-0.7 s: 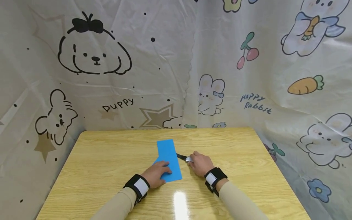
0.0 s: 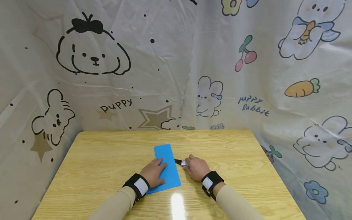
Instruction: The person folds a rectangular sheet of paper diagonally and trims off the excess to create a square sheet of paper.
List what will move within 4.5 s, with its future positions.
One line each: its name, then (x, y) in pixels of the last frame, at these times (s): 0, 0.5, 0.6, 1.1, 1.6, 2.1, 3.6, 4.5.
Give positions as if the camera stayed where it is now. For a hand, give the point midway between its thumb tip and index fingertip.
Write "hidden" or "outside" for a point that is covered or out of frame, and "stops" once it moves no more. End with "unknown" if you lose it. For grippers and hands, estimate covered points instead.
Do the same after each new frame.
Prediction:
utility knife: (184, 163) (185, 162) (186, 161) (184, 160) (186, 160) (183, 158) (182, 155) (182, 154)
right hand: (181, 163) (181, 162) (183, 161) (180, 160) (182, 160) (180, 158) (179, 156) (179, 155)

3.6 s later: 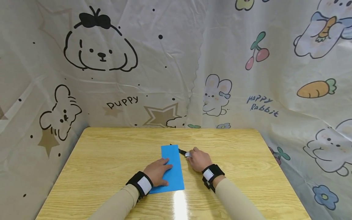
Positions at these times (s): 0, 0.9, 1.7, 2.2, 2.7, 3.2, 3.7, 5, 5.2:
utility knife: (188, 155) (188, 154) (206, 160) (214, 163) stops
large blue paper sheet: (169, 171) (170, 171) (169, 172) (169, 172) (169, 172) (164, 177) (165, 176) (171, 173) (171, 173)
narrow blue paper strip: hidden hidden hidden hidden hidden (172, 166) (176, 166) (198, 166) (198, 166)
left hand: (167, 172) (168, 172) (168, 172) (168, 172) (168, 171) (160, 177) (159, 177) (162, 176) (163, 175)
right hand: (184, 155) (185, 154) (202, 160) (209, 162) (193, 155) (161, 169) (167, 169) (187, 165) (186, 164)

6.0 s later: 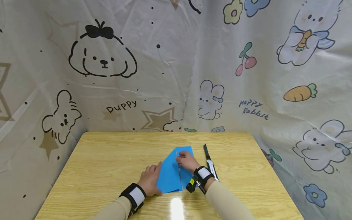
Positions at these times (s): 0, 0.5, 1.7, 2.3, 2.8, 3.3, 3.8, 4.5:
large blue paper sheet: (168, 174) (164, 172) (159, 161) (156, 172) stops
left hand: (159, 175) (158, 169) (142, 154) (139, 164) (144, 164) (159, 175) (158, 177) unknown
right hand: (174, 153) (166, 158) (169, 150) (166, 154) (158, 165) stops

